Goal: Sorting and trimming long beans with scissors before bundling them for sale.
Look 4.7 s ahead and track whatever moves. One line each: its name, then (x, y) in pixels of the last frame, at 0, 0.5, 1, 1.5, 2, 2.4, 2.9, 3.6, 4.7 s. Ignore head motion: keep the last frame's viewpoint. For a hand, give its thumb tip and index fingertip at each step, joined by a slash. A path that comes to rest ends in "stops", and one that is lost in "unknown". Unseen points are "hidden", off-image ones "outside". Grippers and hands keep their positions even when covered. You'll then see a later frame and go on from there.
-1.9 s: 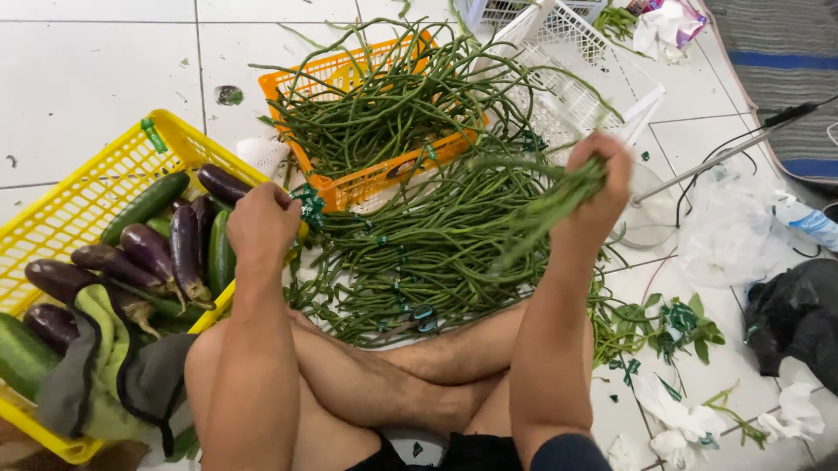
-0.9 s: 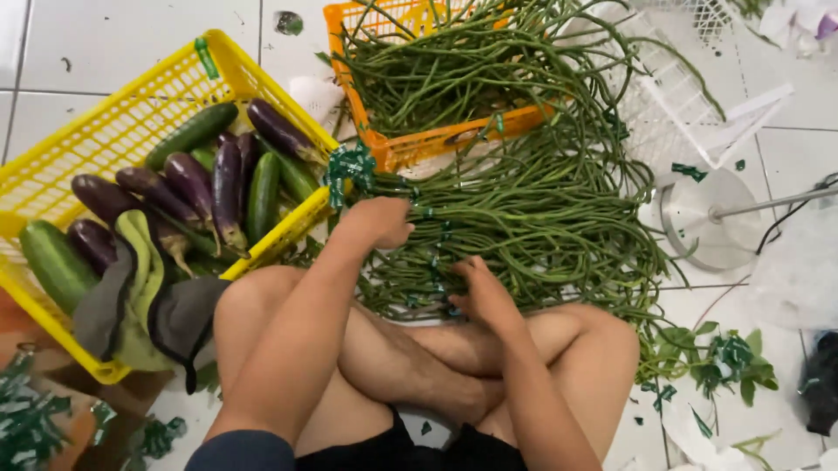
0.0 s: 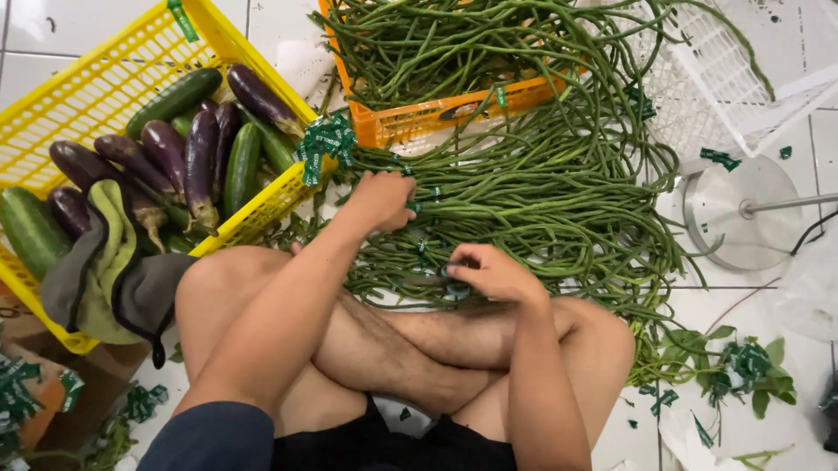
scissors with black and blue handles: (453, 277) (499, 219) (501, 249) (499, 265) (496, 262) (484, 271) (463, 279) (442, 285) (433, 279)
bunch of long beans: (474, 207) (468, 201) (465, 218) (465, 237) (470, 237) (466, 243) (459, 241) (462, 232) (446, 226)
green tape band: (412, 205) (419, 194) (427, 210) (425, 227) (431, 225) (428, 234) (423, 240) (418, 223) (419, 225)
left hand: (415, 215)/(406, 201) (417, 200)/(414, 184) (434, 229)/(427, 209) (435, 252)/(410, 240) (419, 237)/(433, 220) (412, 238)/(432, 231) (418, 238)/(439, 229) (421, 238)/(440, 181) (419, 224)/(432, 202)
right hand: (454, 273)/(452, 272) (525, 239)/(520, 249) (528, 272)/(509, 233) (530, 278)/(501, 257) (530, 277)/(498, 252) (516, 293)/(485, 264) (480, 296)/(464, 263) (443, 298)/(436, 284) (419, 243)/(433, 213)

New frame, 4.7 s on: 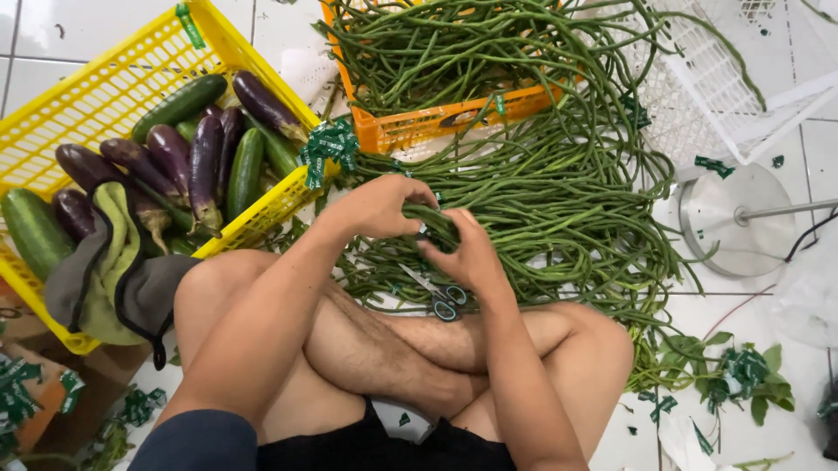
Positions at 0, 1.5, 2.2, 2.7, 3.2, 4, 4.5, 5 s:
scissors with black and blue handles: (437, 293) (437, 293) (437, 293) (437, 293) (437, 293) (411, 259) (415, 263) (431, 265)
bunch of long beans: (448, 230) (498, 210) (522, 191) (535, 196) outside (447, 11) hidden hidden
left hand: (421, 228)/(434, 206) (318, 129)/(324, 98) (316, 165)/(318, 155) (320, 176)/(325, 170) (351, 161)/(355, 139) (368, 201)/(390, 196) (375, 219)/(388, 212) (378, 219)/(372, 196)
right hand: (421, 247)/(435, 218) (487, 231)/(477, 225) (509, 220)/(504, 213) (520, 205)/(529, 210) outside (420, 286)/(416, 264) (429, 279)/(427, 261) (433, 287)/(421, 261)

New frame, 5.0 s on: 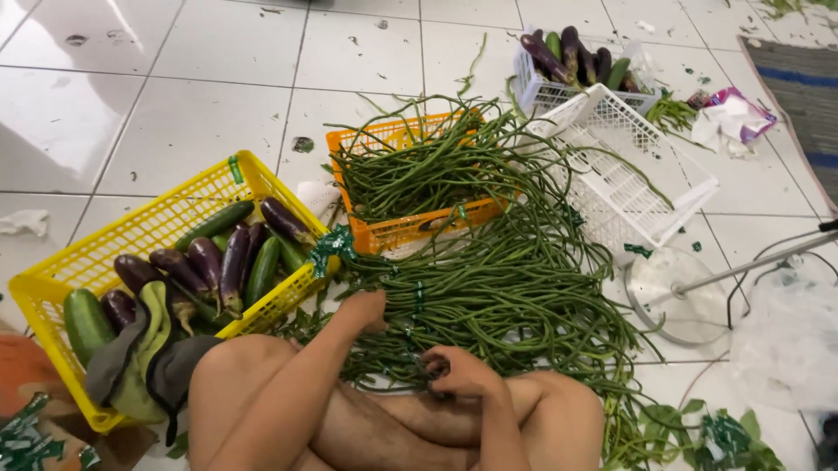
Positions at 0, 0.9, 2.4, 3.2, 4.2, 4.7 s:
scissors with black and blue handles: (431, 368) (433, 310) (459, 318) (486, 326) (424, 346) (433, 338)
bunch of long beans: hidden (456, 300) (427, 312) (435, 289) (430, 298) (432, 297)
green tape band: hidden hidden hidden (410, 266) (424, 281) (424, 281)
left hand: (379, 328)/(373, 307) (402, 315)/(395, 298) (412, 313)/(413, 307) (402, 260)/(415, 262) (417, 271)/(428, 265) (418, 271)/(427, 265)
right hand: (433, 385)/(421, 361) (421, 319)/(441, 307) (437, 315)/(447, 320) (478, 311)/(490, 291) (410, 363)/(440, 344) (418, 359)/(447, 348)

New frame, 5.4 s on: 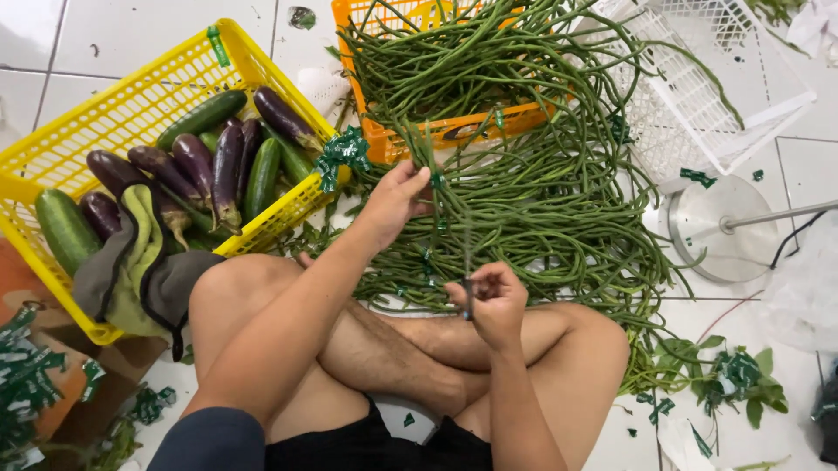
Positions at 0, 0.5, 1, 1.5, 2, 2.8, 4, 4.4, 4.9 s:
scissors with black and blue handles: (467, 277) (441, 293) (436, 297) (435, 292) (444, 263) (389, 296) stops
bunch of long beans: (448, 207) (448, 220) (460, 224) (448, 243) (428, 271) (394, 285) (414, 261) (420, 257) (579, 248)
green tape band: (436, 179) (439, 190) (442, 201) (445, 214) (440, 239) hidden hidden hidden hidden
left hand: (429, 171)/(437, 164) (444, 208)/(442, 189) (446, 234)/(450, 204) (449, 242)/(454, 243) (434, 247)/(438, 240) (325, 173)/(333, 163) (325, 161)/(311, 125) (343, 154)/(339, 120) (406, 187)/(400, 184)
right hand: (448, 289)/(474, 282) (435, 312)/(439, 296) (424, 315)/(436, 293) (414, 297)/(438, 293) (425, 291)/(464, 242) (421, 304)/(417, 247) (396, 291)/(390, 276) (401, 280)/(397, 261) (561, 231)/(561, 225)

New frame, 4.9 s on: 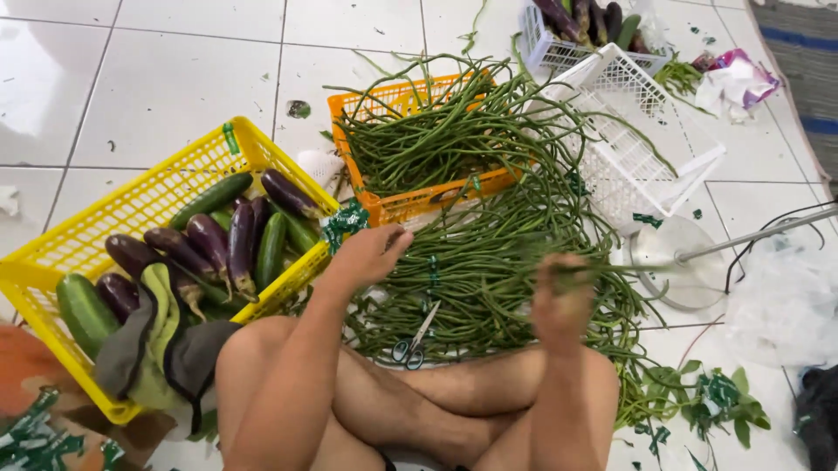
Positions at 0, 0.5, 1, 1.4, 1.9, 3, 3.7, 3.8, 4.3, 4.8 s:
scissors with black and blue handles: (416, 340) (416, 340) (416, 340) (453, 362) (507, 406) outside (513, 271) (510, 289) (503, 285) (497, 294)
bunch of long beans: (566, 275) outside (452, 117) hidden hidden hidden hidden hidden hidden hidden
bunch of long beans: hidden hidden hidden hidden hidden hidden hidden hidden (473, 286) (447, 289)
left hand: (409, 236)/(401, 234) (415, 260)/(392, 261) (420, 269)/(397, 265) (417, 298)/(406, 291) (430, 306)/(409, 288) (465, 307)/(439, 298) (407, 317)/(393, 286) (394, 295)/(386, 293) (408, 293)/(399, 292) (416, 305)/(404, 288)
right hand: (548, 261)/(547, 257) outside (430, 347)/(428, 325) (435, 359)/(434, 328) (471, 370)/(475, 347) (505, 386)/(505, 370) (474, 258)/(492, 230) (471, 264)/(477, 246) (457, 271)/(465, 257) (454, 288)/(464, 270)

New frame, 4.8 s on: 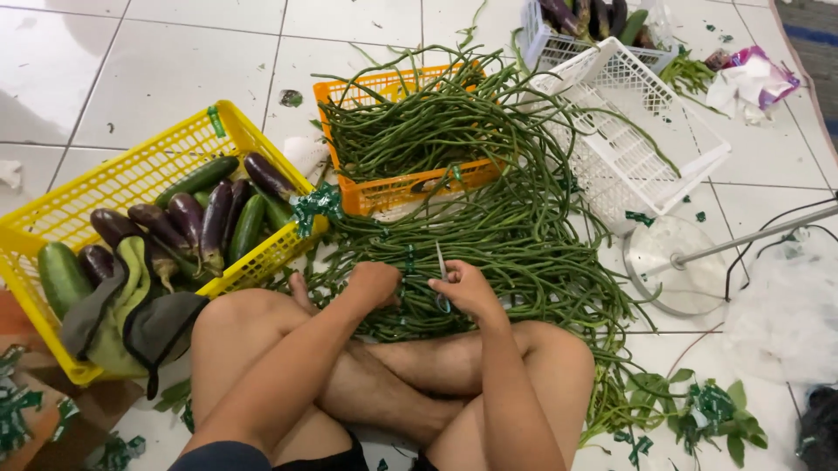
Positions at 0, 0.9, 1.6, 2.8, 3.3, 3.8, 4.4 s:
scissors with black and blue handles: (444, 279) (446, 265) (455, 283) (443, 285) (472, 280) (462, 279) (458, 263)
bunch of long beans: (426, 288) (419, 247) (421, 257) (424, 258) (426, 258) (426, 263) (432, 270)
green tape band: hidden (406, 236) (405, 243) (411, 246) (409, 249) (412, 255) hidden
left hand: (395, 302)/(384, 285) (399, 232)/(392, 228) (388, 240)/(399, 229) (391, 240)/(396, 230) (396, 240)/(400, 229) (400, 244)/(406, 232) (415, 258)/(416, 236)
right hand: (428, 285)/(443, 269) (463, 281)/(439, 248) (467, 298)/(455, 274) (455, 311)/(445, 277) (482, 301)/(473, 269) (460, 299)/(461, 273) (444, 267)/(463, 243)

